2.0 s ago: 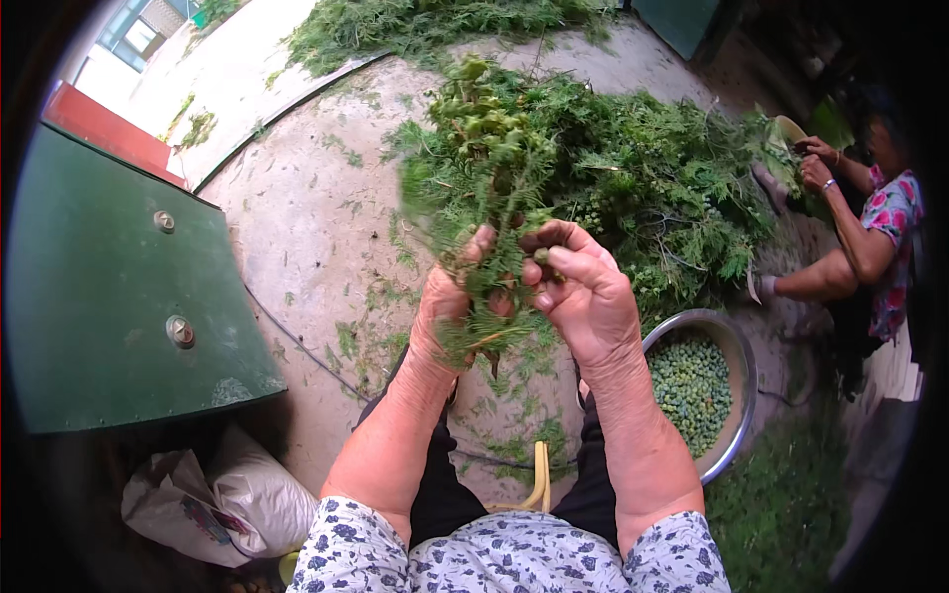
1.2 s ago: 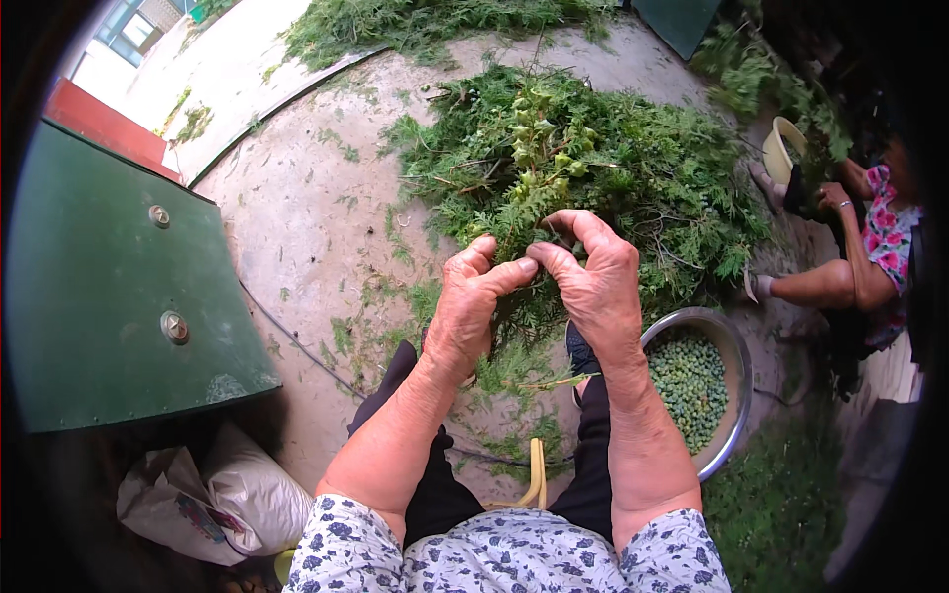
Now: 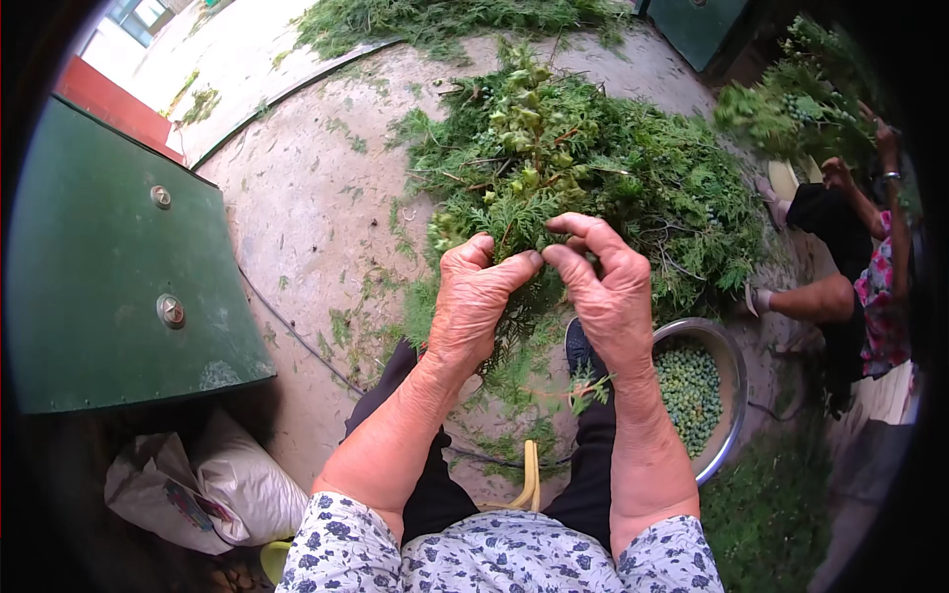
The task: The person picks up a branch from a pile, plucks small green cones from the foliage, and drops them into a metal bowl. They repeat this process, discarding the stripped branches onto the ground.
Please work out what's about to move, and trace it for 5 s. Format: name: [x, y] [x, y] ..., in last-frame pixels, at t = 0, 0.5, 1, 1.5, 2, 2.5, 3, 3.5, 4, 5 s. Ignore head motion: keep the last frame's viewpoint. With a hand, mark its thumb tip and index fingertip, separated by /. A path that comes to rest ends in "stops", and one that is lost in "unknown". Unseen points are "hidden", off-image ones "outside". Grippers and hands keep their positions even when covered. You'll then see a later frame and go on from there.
leafy cypress branch with green cones: [517, 230] [523, 234] [517, 226] [538, 253] [527, 238] [541, 237] [535, 242] [529, 235] [528, 252] [532, 271]
left hand: [535, 260]/[531, 239] [540, 263]/[537, 249] [522, 247]/[507, 268] [546, 282]/[548, 269] [527, 263]/[531, 243] [532, 248]/[538, 253] [538, 260]/[543, 250] [521, 249]/[527, 236] [525, 273]/[522, 229] [524, 278]/[537, 246]
right hand: [555, 249]/[559, 224] [558, 242]/[556, 239] [603, 219]/[591, 213] [548, 254]/[547, 230] [596, 218]/[590, 212] [593, 219]/[582, 217] [546, 256]/[548, 232] [594, 224]/[582, 212] [541, 245]/[544, 213] [545, 244]/[544, 232]

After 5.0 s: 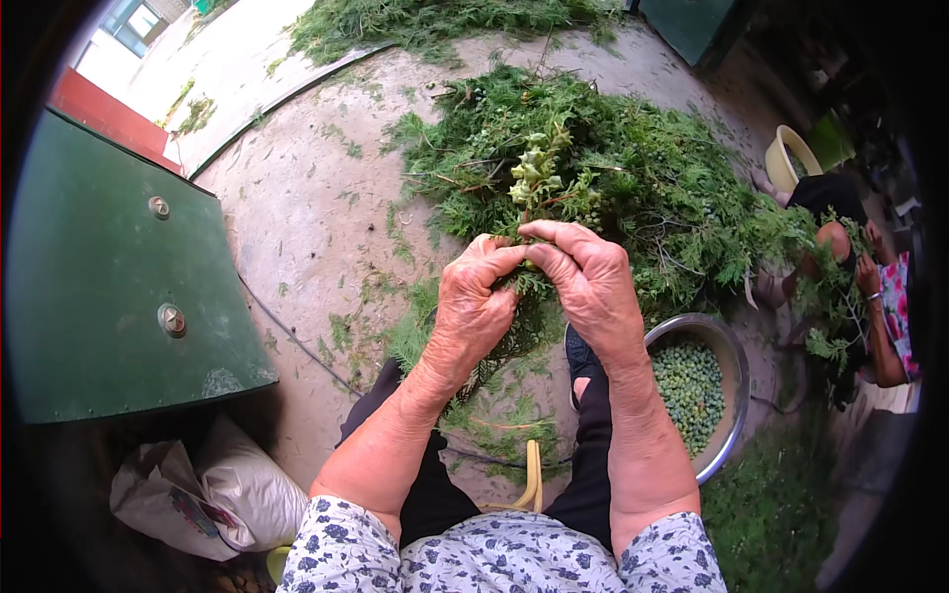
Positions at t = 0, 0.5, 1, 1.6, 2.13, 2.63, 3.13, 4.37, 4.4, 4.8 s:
handful of small green cones: hidden [575, 267] hidden hidden hidden [576, 259] hidden [589, 255] [599, 255] [574, 283]
left hand: [517, 279]/[530, 246] [519, 273]/[520, 251] [518, 276]/[521, 256] [507, 248]/[509, 240] [515, 252]/[511, 254] [514, 249]/[515, 245] [528, 258]/[527, 251] [531, 270]/[528, 262] stops
right hand: [536, 244]/[535, 232] [569, 224]/[559, 223] [535, 251]/[536, 242] [546, 237]/[543, 244] [526, 255]/[528, 255] [583, 221]/[574, 214] [540, 244]/[547, 229] [590, 222]/[577, 222] [596, 219]/[583, 218] [553, 243]/[544, 240]

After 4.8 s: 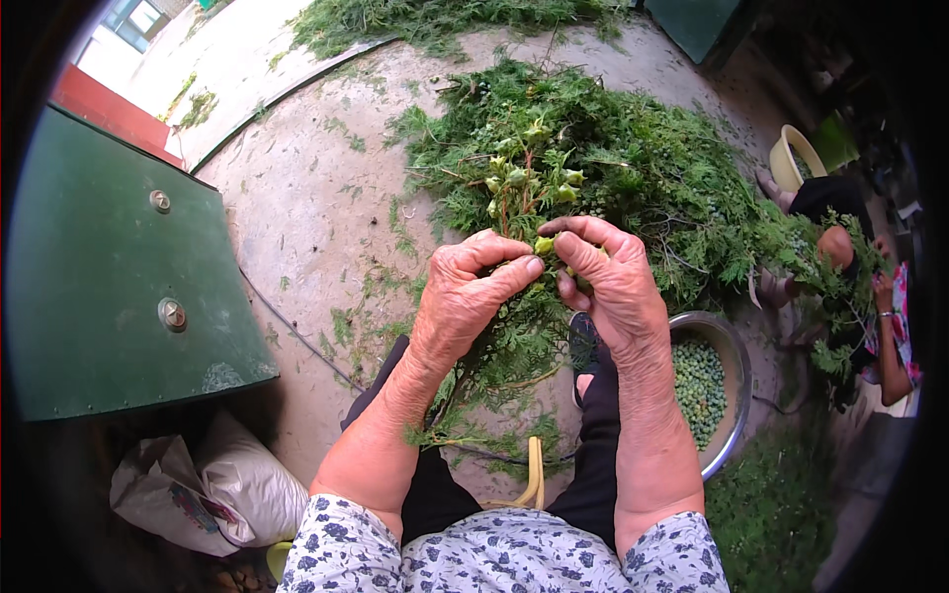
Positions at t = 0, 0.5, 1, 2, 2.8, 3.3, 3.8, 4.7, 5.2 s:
leafy cypress branch with green cones: [534, 285] [528, 274] [519, 266] [521, 276] [508, 279] [514, 265] [531, 284] [526, 294] [506, 260]
handful of small green cones: [581, 279] [562, 264] [579, 255] [588, 267] [561, 267] [607, 259] [738, 369] hidden hidden
left hand: [535, 269]/[532, 258] [533, 265]/[528, 258] [508, 233]/[515, 237] [524, 251]/[526, 244] [512, 239]/[511, 227] [506, 229]/[481, 192] [521, 248]/[514, 204] [524, 252]/[513, 204] [496, 237]/[488, 202]
right hand: [560, 238]/[550, 234] [541, 253]/[549, 234] [551, 242]/[545, 237] [572, 237]/[561, 230] [529, 268]/[524, 259] [623, 225]/[606, 217] [759, 351]/[744, 349] [684, 296]/[660, 292] [529, 265]/[525, 243]

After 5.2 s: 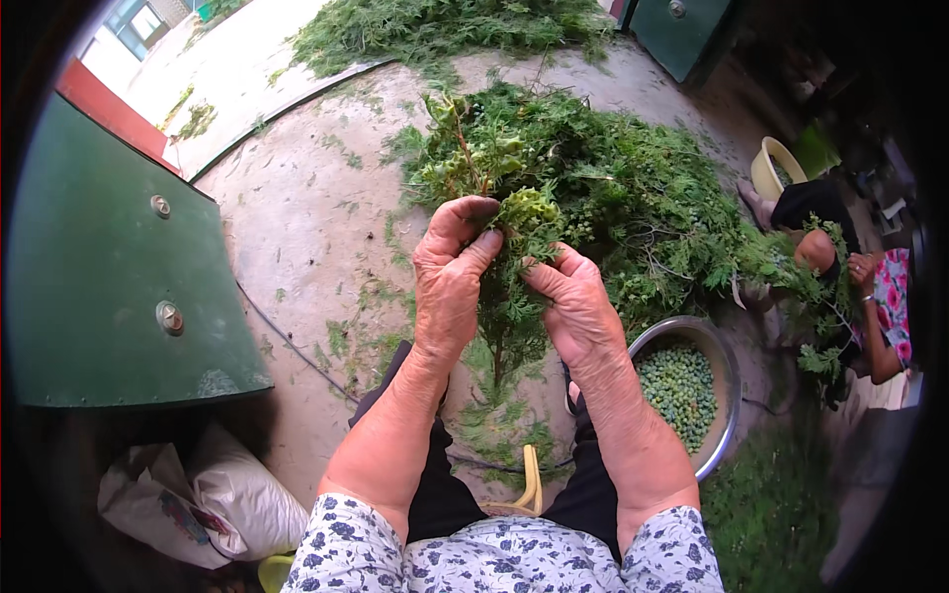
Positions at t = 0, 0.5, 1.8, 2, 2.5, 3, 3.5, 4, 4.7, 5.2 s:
leafy cypress branch with green cones: [507, 255] [517, 254] [529, 258] [530, 259] [530, 275] [525, 278] [529, 280] [515, 285] [505, 278] [503, 281]
left hand: [498, 235]/[491, 203] [502, 241]/[485, 211] [522, 237]/[532, 233] [519, 229]/[526, 228] [529, 257]/[539, 232] [545, 274]/[546, 233] [544, 277]/[549, 260] [531, 254]/[529, 227] [505, 235]/[514, 231] [507, 240]/[507, 241]
right hand: [528, 258]/[523, 241] [523, 268]/[526, 236] [544, 265]/[567, 219] [549, 262]/[572, 219] [544, 256]/[546, 225] [538, 257]/[543, 239] [540, 259]/[544, 259] [587, 231]/[581, 215] [514, 283]/[520, 273] [512, 301]/[515, 288]

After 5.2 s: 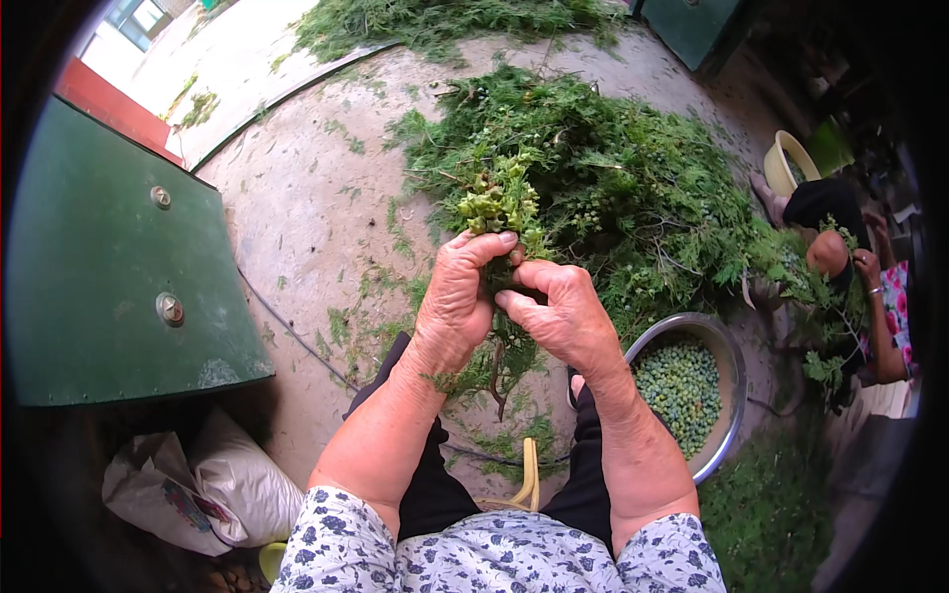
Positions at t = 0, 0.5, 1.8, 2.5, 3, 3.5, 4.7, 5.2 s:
leafy cypress branch with green cones: [500, 277] [518, 279] [522, 282] [519, 283] [520, 299] [525, 291] [494, 280] [499, 292]
handful of small green cones: hidden hidden hidden [572, 268] [574, 279] [624, 247] [600, 274] [596, 279]
left hand: [505, 234]/[506, 235] [520, 242]/[517, 229] [540, 256]/[542, 241] [533, 254]/[534, 241] [540, 255]/[538, 240] [505, 237]/[497, 242] [466, 203]/[466, 241] [493, 229]/[509, 217]
right hand: [509, 299]/[513, 285] [546, 245]/[543, 236] [560, 232]/[552, 234] [574, 236]/[570, 220] [571, 229]/[557, 238] [634, 214]/[612, 219] [588, 219]/[577, 225] [586, 220]/[574, 226]

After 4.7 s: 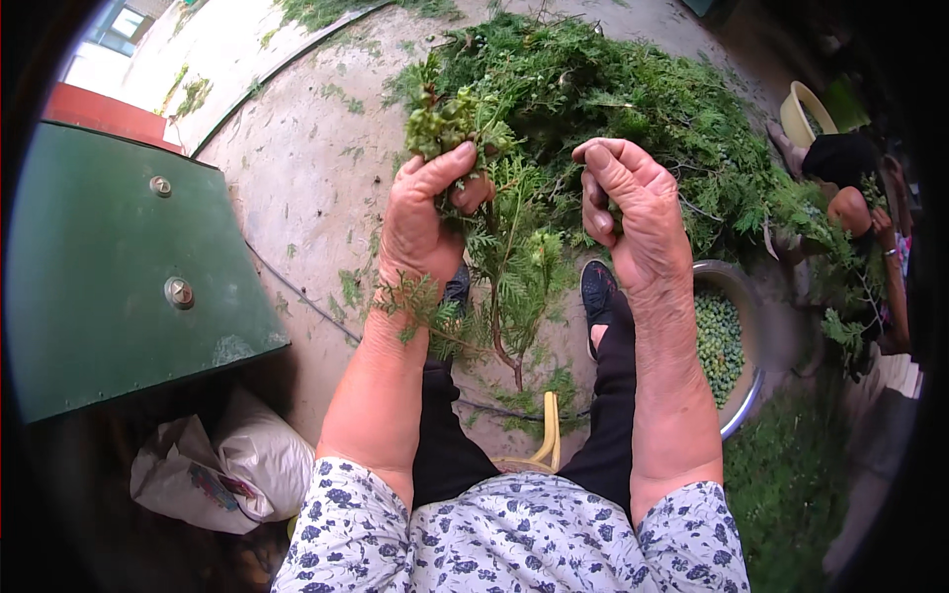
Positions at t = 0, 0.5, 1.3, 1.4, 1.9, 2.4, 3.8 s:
leafy cypress branch with green cones: [497, 222] [504, 235] [537, 236] [537, 239] [525, 237] [535, 233] [539, 231]
left hand: [459, 142]/[462, 182] [492, 168]/[509, 155] [543, 192]/[525, 202] [541, 195]/[524, 206] [535, 189]/[547, 187] [534, 188]/[541, 174] [536, 193]/[534, 192]
right hand: [595, 150]/[583, 158] [593, 152]/[580, 159] [544, 184]/[557, 175] [545, 187]/[556, 183] [580, 164]/[578, 162] [551, 180]/[550, 172] [546, 184]/[552, 168]

